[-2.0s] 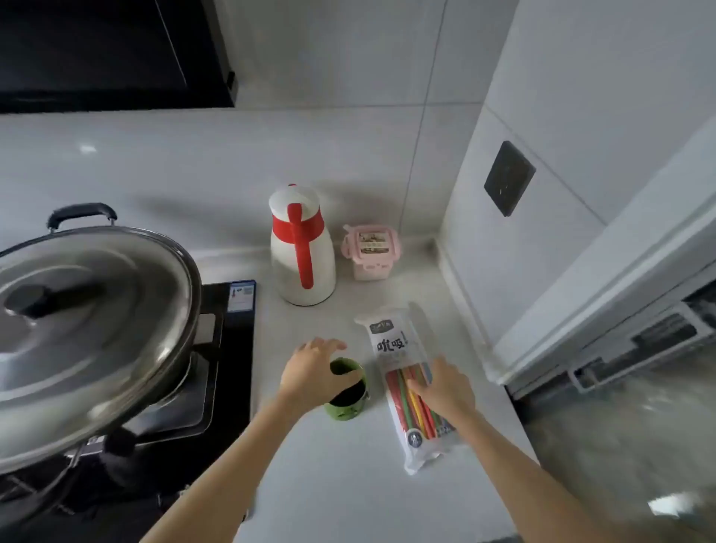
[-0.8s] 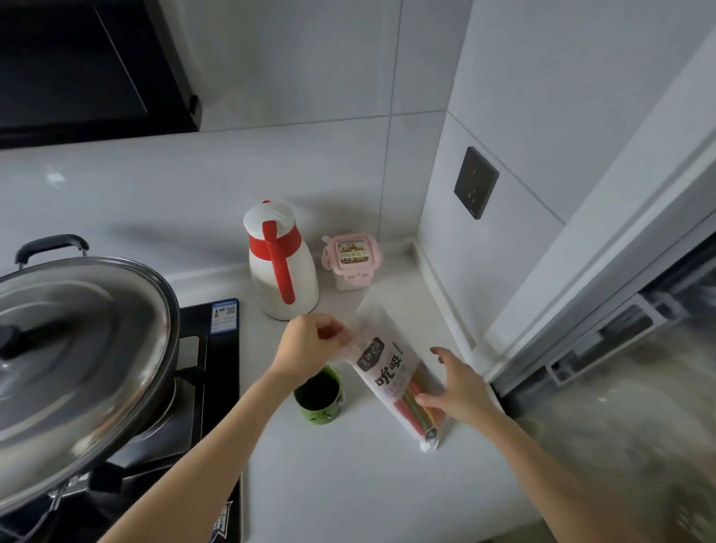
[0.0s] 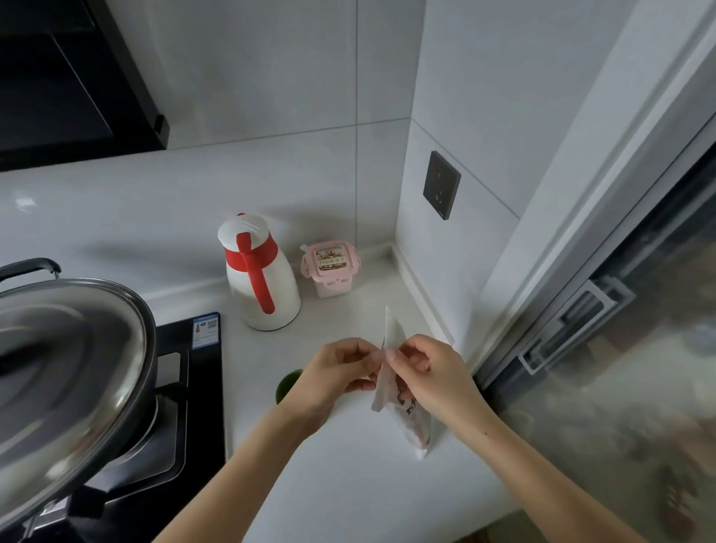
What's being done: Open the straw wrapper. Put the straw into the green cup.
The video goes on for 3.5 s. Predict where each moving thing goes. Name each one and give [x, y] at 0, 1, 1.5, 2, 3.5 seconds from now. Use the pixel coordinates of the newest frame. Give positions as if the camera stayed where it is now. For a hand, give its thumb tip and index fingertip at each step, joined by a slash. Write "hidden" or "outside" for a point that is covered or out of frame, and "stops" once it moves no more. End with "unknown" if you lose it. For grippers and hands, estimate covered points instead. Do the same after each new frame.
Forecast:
plastic straw bag: [403, 392] [406, 407] [405, 414] [416, 417] [269, 496]
left hand: [381, 356]/[386, 367] [384, 377]/[386, 388] [382, 385]/[381, 401] [398, 376]/[384, 384] [312, 516]/[270, 386]
right hand: [385, 346]/[394, 366] [399, 368]/[401, 387] [395, 369]/[401, 385] [409, 372]/[424, 389] [270, 412]/[267, 433]

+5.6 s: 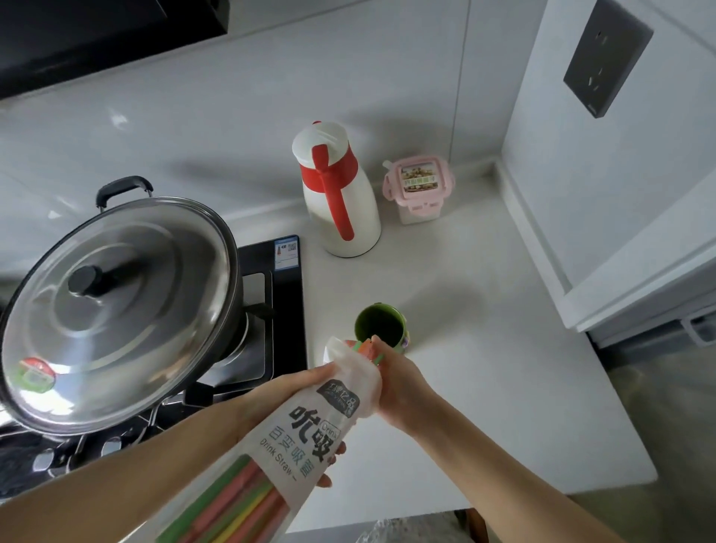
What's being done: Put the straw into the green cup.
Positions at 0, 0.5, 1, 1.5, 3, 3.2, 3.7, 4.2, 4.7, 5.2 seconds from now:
plastic straw bag: hidden [290, 455] [292, 453] [266, 477] [257, 464] [261, 462] [267, 464] [280, 454] [284, 437] [251, 456]
bunch of three thin straws: hidden [371, 331] [369, 313] [417, 264] [366, 324] [366, 324] [366, 324] hidden hidden hidden
bunch of colorful straws: hidden hidden hidden hidden hidden [337, 362] [372, 333] [364, 319] [403, 233] [397, 259]
right hand: [368, 336]/[344, 347] [366, 312]/[346, 330] [382, 288]/[363, 303] [496, 156]/[484, 209] [457, 247]/[458, 284] [347, 334]/[347, 351] [401, 280]/[377, 282] [402, 231]/[371, 247] [455, 67]/[469, 142] [427, 120]/[442, 177]

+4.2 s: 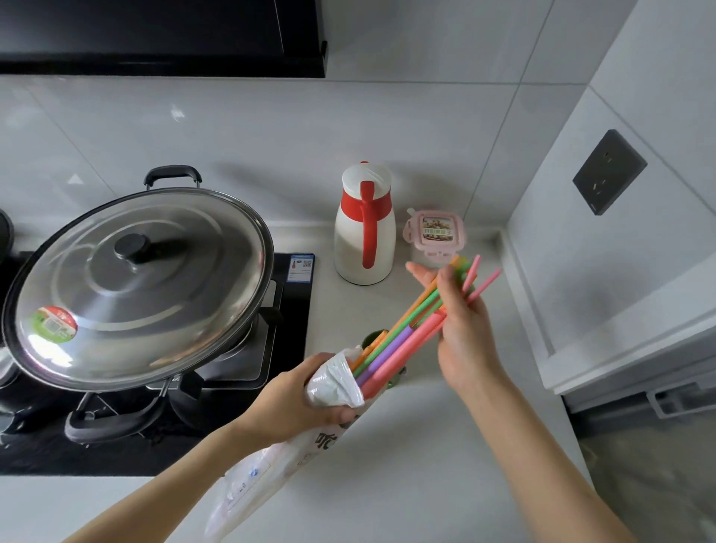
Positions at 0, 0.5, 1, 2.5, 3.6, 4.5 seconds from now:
plastic straw bag: [289, 446] [291, 433] [251, 447] [272, 427] [292, 459] [312, 443]
bunch of colorful straws: [416, 325] [470, 261] [457, 281] [419, 317] stops
bunch of pink, green and purple straws: hidden hidden hidden hidden [369, 368] [392, 347]
left hand: [358, 420]/[348, 364] [352, 400]/[335, 346] [316, 392]/[295, 359] [343, 384]/[325, 348] [343, 427]/[338, 438] [361, 413]/[359, 392]
right hand: [446, 264]/[421, 271] [527, 153]/[528, 206] [493, 184]/[499, 227] [401, 296]/[408, 307] [370, 345]/[366, 347] [410, 304]/[388, 308]

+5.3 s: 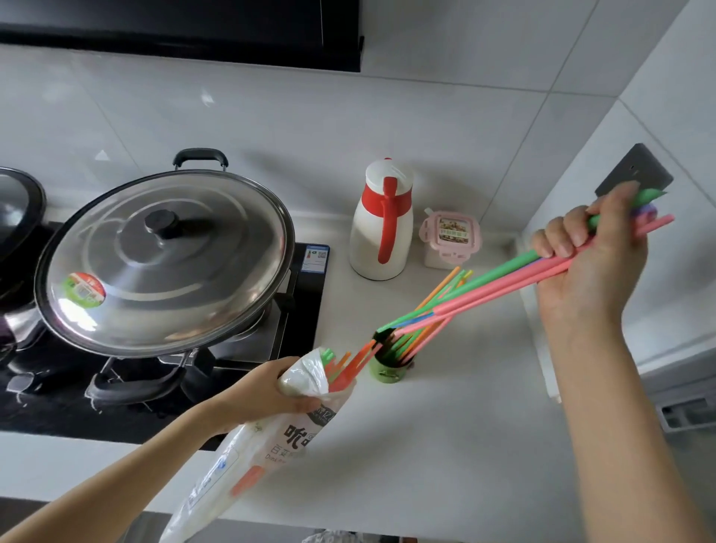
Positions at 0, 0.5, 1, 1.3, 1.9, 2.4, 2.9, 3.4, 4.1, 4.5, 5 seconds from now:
plastic straw bag: [266, 442] [247, 447] [256, 435] [269, 423] [298, 415] [292, 425] [255, 435] [253, 435] [283, 436] [264, 467] [253, 474]
bunch of pink, green and purple straws: [526, 272] [413, 305] [415, 315] [415, 315] [415, 315] [415, 315] [415, 315] hidden hidden hidden hidden
bunch of orange and pink straws: [350, 369] [330, 365] [337, 357] [353, 349] [384, 341] [435, 338] [444, 286] [410, 312] stops
left hand: [320, 408]/[319, 381] [301, 405]/[299, 381] [309, 397]/[308, 370] [324, 387]/[323, 360] [357, 379]/[355, 358] [353, 403]/[350, 377] [319, 408]/[313, 383] [321, 404]/[313, 379] [339, 392]/[341, 414] [322, 432]/[317, 452] [305, 447]/[306, 444]
right hand: [616, 180]/[590, 225] [421, 250]/[420, 275] [422, 257]/[424, 253] [429, 259]/[424, 257] [363, 324]/[363, 328] [482, 273]/[470, 299] [456, 239]/[448, 260] [407, 289]/[409, 293] [386, 334]/[355, 342] [363, 367]/[344, 373] [333, 366]/[339, 376]

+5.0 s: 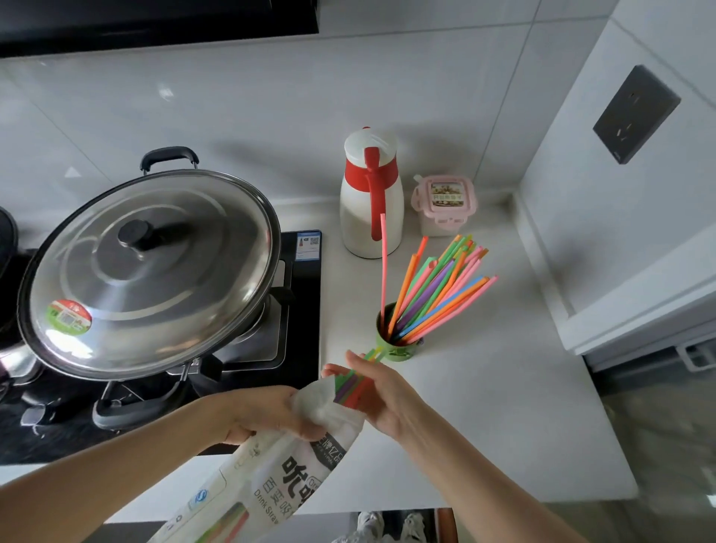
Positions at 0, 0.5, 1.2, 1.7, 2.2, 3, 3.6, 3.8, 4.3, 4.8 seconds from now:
plastic straw bag: [274, 476] [292, 445] [260, 441] [265, 435] [249, 440] [251, 445] [251, 435] [256, 433] [260, 426] [258, 426]
bunch of green, purple and pink straws: [351, 384] [395, 336] [458, 262] [414, 278] [379, 333] [430, 275] [521, 222] [542, 217] [428, 275] [421, 285]
thin yellow straw: hidden hidden [392, 325] [378, 342] [376, 340] [374, 336] [368, 329] [358, 327] stops
left hand: [322, 442]/[323, 437] [344, 411]/[348, 387] [315, 404]/[314, 379] [320, 399]/[316, 374] [303, 398]/[299, 373] [306, 401]/[300, 374] [307, 392]/[300, 365] [311, 388]/[304, 361] [317, 384]/[310, 361] [315, 383]/[307, 359]
right hand: [339, 355]/[347, 364] [406, 287]/[394, 307] [468, 174]/[477, 230] [389, 218]/[406, 261] [352, 311]/[357, 338] [403, 234]/[409, 286] [602, 86]/[581, 174] [634, 71]/[607, 165] [398, 242]/[412, 290] [405, 243]/[413, 249]

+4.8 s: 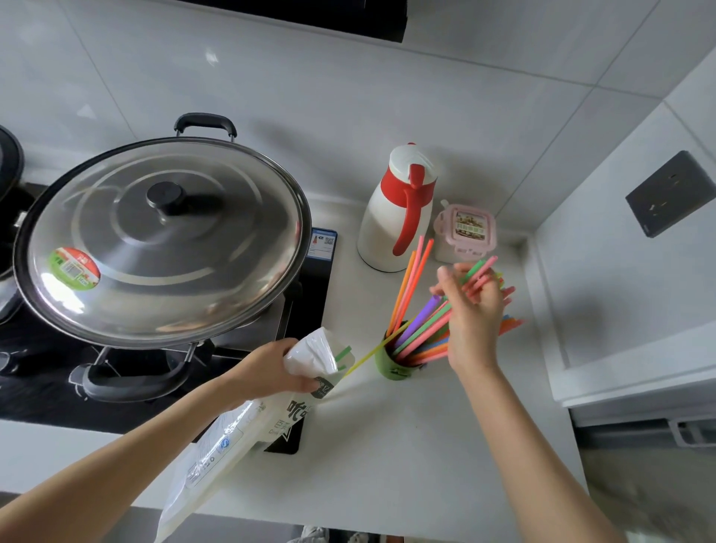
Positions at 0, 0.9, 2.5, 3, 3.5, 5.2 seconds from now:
plastic straw bag: [252, 423] [253, 419] [290, 451] [270, 476] [251, 498] [269, 456]
thin yellow straw: [386, 341] [368, 361] [456, 304] [456, 304] [456, 304] hidden
bunch of green and orange straws: hidden hidden [235, 496] [309, 445] [352, 415] [465, 295]
left hand: [318, 388]/[313, 362] [317, 381]/[312, 354] [391, 406]/[363, 391] unknown
right hand: [443, 268]/[450, 276] [365, 354]/[369, 381] [432, 314]/[393, 318] [378, 380]/[353, 391] [340, 389]/[339, 393] [442, 265]/[445, 311]

